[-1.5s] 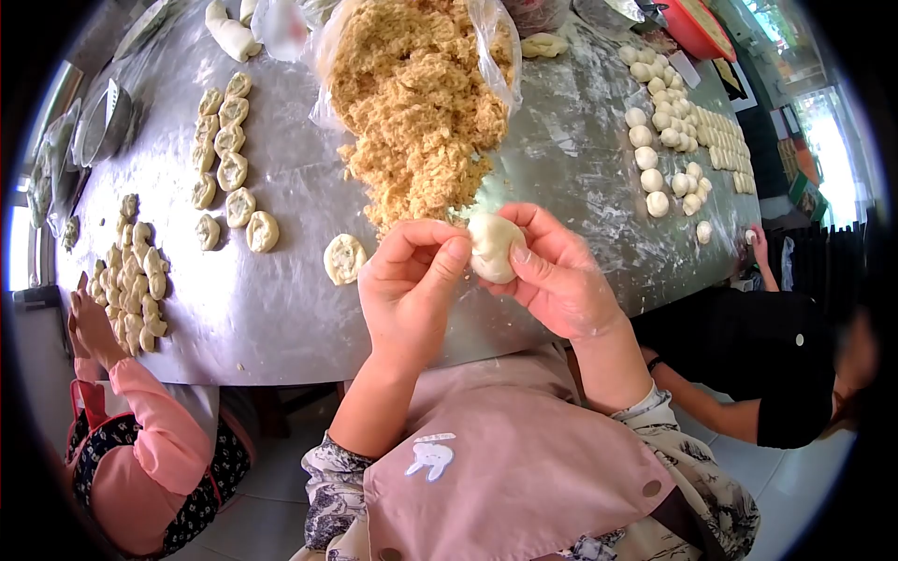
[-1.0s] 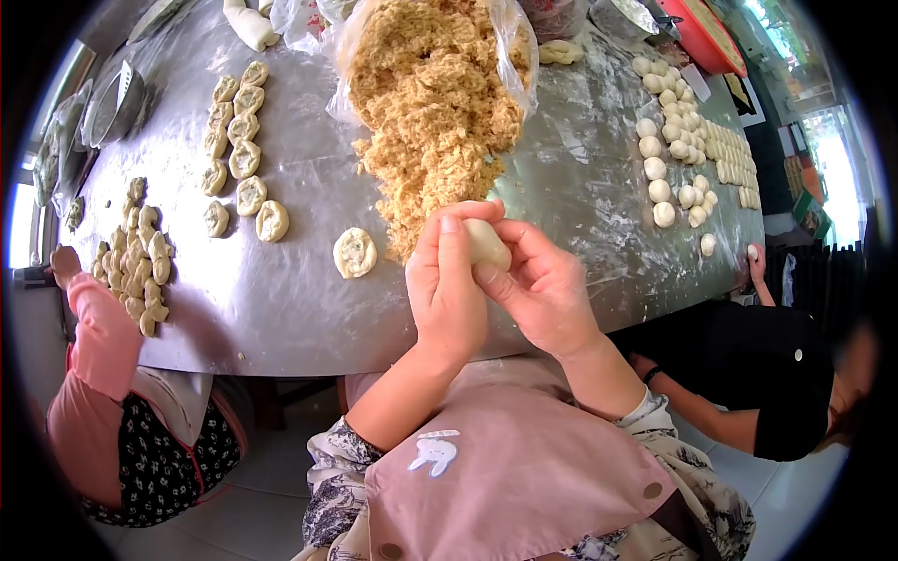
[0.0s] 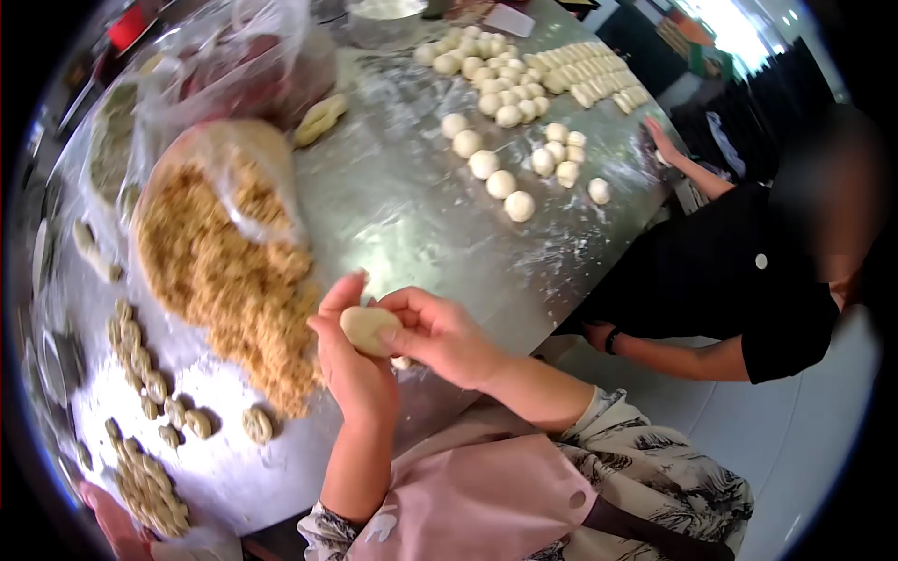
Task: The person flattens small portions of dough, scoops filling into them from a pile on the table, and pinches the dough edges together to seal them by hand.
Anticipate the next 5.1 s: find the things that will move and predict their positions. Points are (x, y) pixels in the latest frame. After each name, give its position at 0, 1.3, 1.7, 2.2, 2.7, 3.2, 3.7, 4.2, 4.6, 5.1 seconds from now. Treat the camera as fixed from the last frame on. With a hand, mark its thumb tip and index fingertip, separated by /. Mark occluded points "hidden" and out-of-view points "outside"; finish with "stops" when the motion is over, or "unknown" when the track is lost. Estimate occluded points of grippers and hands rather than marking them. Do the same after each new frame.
round white dough piece: (257, 425) (257, 425) (257, 425) (257, 425) (257, 425) (257, 425) (257, 425) (257, 425) (257, 425) (277, 427)
left hand: (305, 314)/(345, 287) (353, 326)/(356, 313) (352, 326)/(359, 315) (347, 325)/(355, 315) (349, 329)/(356, 316) (346, 331)/(353, 321) (356, 384)/(364, 369) (259, 475)/(256, 456) (241, 462)/(225, 457) (264, 432)/(260, 421)
right hand: (385, 331)/(376, 312) (576, 106)/(580, 101) (581, 94)/(581, 93) (552, 90)/(557, 85) (559, 85)/(562, 82) (557, 95)/(552, 88) (547, 151)/(545, 140) (369, 381)/(360, 370) (340, 396)/(324, 373) (311, 385)/(302, 370)

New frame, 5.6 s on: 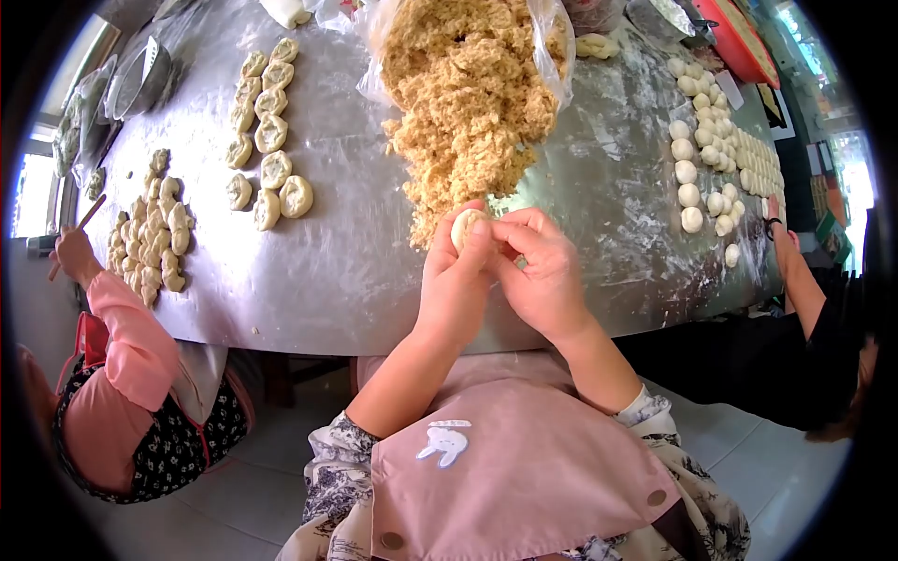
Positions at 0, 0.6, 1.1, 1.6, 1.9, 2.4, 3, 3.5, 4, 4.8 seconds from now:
round white dough piece: (470, 230) (461, 241) (476, 242) (478, 243) (496, 265) hidden hidden hidden hidden (472, 250)
left hand: (476, 222)/(485, 205) (456, 229)/(466, 205) (474, 229)/(490, 206) (478, 234)/(485, 211) (496, 246)/(508, 216) (486, 239)/(519, 214) (477, 242)/(483, 207) (408, 243)/(450, 175) (481, 208)/(504, 195) (387, 234)/(485, 196)
right hand: (488, 248)/(486, 223) (519, 213)/(525, 185) (494, 268)/(507, 213) (503, 267)/(503, 237) (495, 319)/(525, 214) (507, 240)/(513, 223) (563, 201)/(503, 199) (506, 229)/(502, 205) (582, 225)/(523, 138) (495, 249)/(474, 229)

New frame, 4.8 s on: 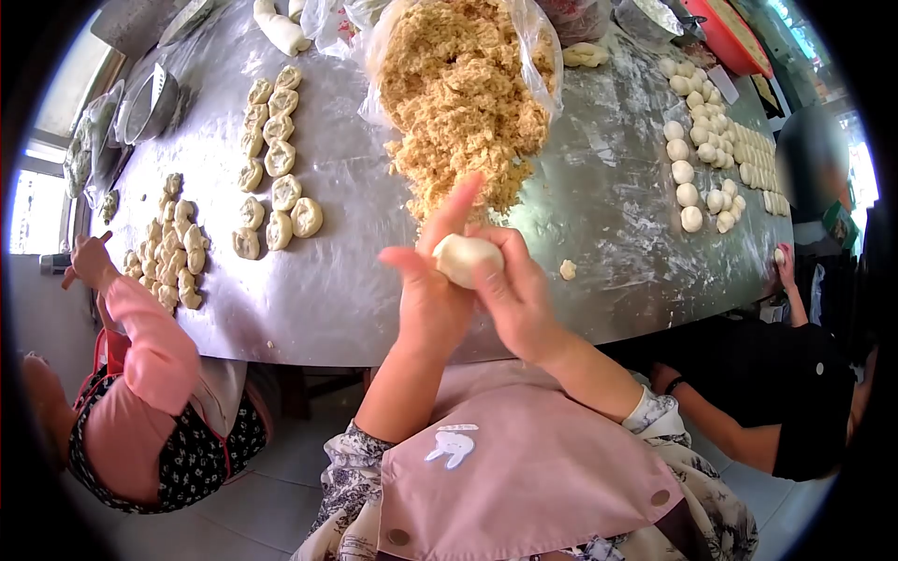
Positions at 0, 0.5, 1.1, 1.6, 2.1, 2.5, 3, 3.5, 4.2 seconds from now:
round white dough piece: (469, 261) (482, 261) (702, 247) (698, 242) stops
round white dough piece: (246, 243) (246, 243) (246, 243) (246, 243) (246, 243) (254, 250) (266, 261) (460, 256) (470, 263)
left hand: (387, 250)/(478, 210) (435, 233)/(484, 204) (452, 235)/(472, 210) (455, 248)/(470, 225) (242, 269)/(219, 275) (235, 254)/(228, 262) (258, 254)/(262, 242) (445, 239)/(468, 223) (463, 248)/(481, 230)
right hand: (487, 259)/(470, 241) (510, 236)/(471, 266) (691, 236)/(705, 242) (689, 234)/(719, 232) (512, 267)/(526, 232) (484, 249)/(481, 229) (497, 243)/(495, 220) (483, 269)/(479, 245) (499, 270)/(508, 221)

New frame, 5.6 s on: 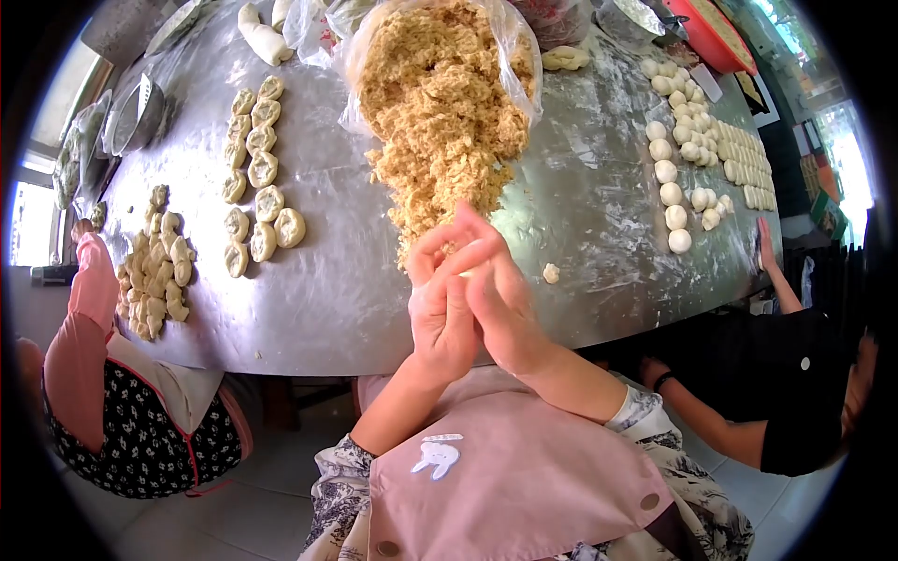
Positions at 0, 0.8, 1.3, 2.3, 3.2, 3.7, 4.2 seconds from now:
round white dough piece: hidden hidden (439, 263) (443, 291) (697, 271) (691, 259) (672, 264)
left hand: (456, 286)/(486, 244) (451, 242)/(482, 215) (325, 249)/(411, 197) (435, 271)/(457, 220) (525, 268)/(534, 245) (518, 276)/(528, 262) (318, 293)/(302, 281)
right hand: (479, 276)/(470, 211) (503, 250)/(493, 169) (462, 265)/(446, 249) (475, 264)/(433, 284) (683, 262)/(693, 268) (670, 259)/(696, 258) (535, 255)/(544, 234)

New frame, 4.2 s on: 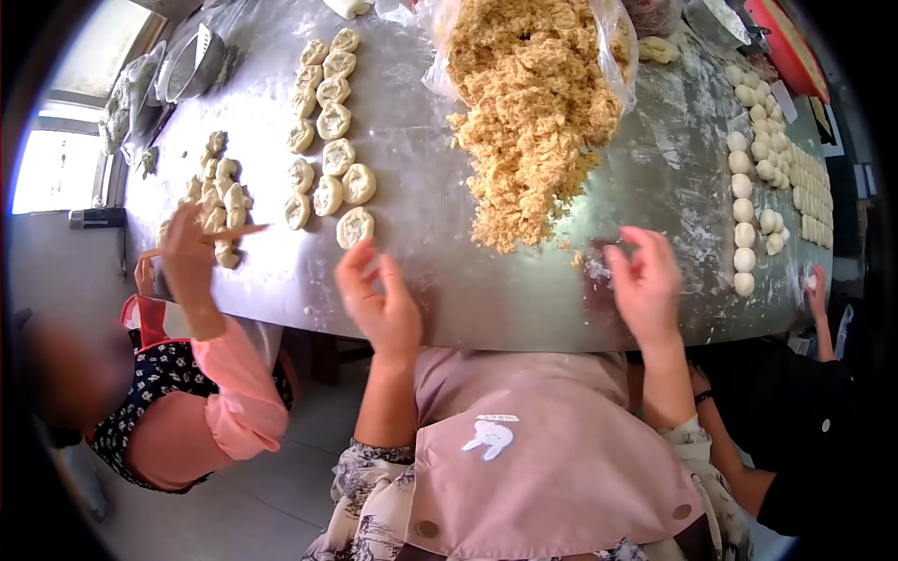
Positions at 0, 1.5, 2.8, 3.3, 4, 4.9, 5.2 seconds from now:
round white dough piece: (355, 227) (468, 272) (533, 267) (538, 281) (537, 260) hidden hidden
left hand: (386, 257)/(369, 243) (469, 255)/(487, 239) (530, 253)/(551, 234) (543, 264)/(561, 231) (545, 257)/(553, 233) (610, 375)/(585, 232) (577, 347)/(589, 255)
right hand: (615, 251)/(627, 231) (538, 252)/(547, 230) (514, 313)/(541, 220) (535, 264)/(538, 245) (565, 255)/(545, 198) (534, 275)/(567, 183) (545, 267)/(562, 187)

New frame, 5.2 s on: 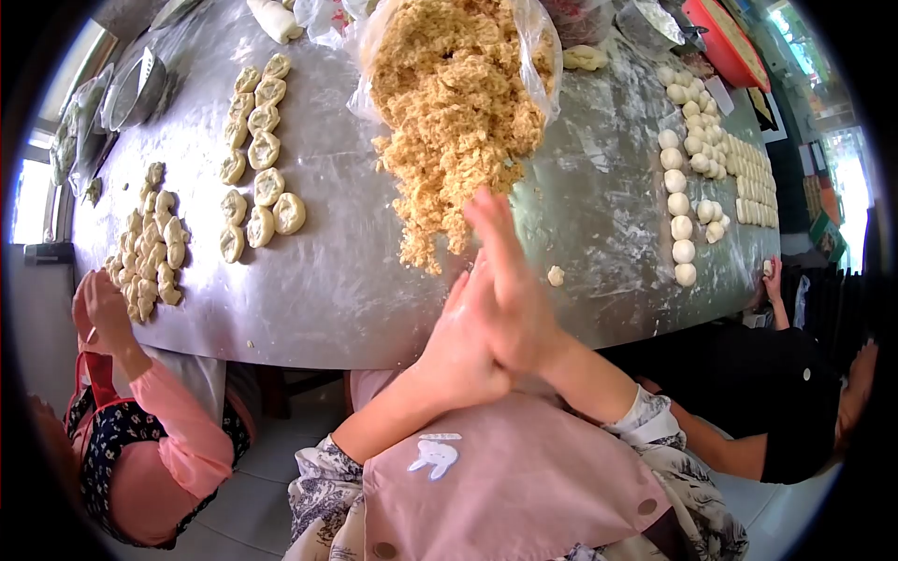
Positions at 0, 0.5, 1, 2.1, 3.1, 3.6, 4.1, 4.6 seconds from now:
round white dough piece: hidden (483, 291) (502, 337) (476, 273) (460, 290) (685, 266) (680, 274) (680, 274)
left hand: (515, 356)/(516, 266) (498, 294)/(489, 282) (530, 338)/(510, 344) (383, 245)/(467, 212) (491, 264)/(520, 274) (512, 265)/(533, 225) (520, 275)/(540, 259) (495, 279)/(519, 264)
right hand: (466, 282)/(482, 202) (474, 301)/(481, 262) (549, 274)/(554, 273) (501, 273)/(479, 257) (524, 275)/(473, 279) (708, 265)/(691, 255) (705, 248)/(703, 259) (701, 239)/(692, 253)

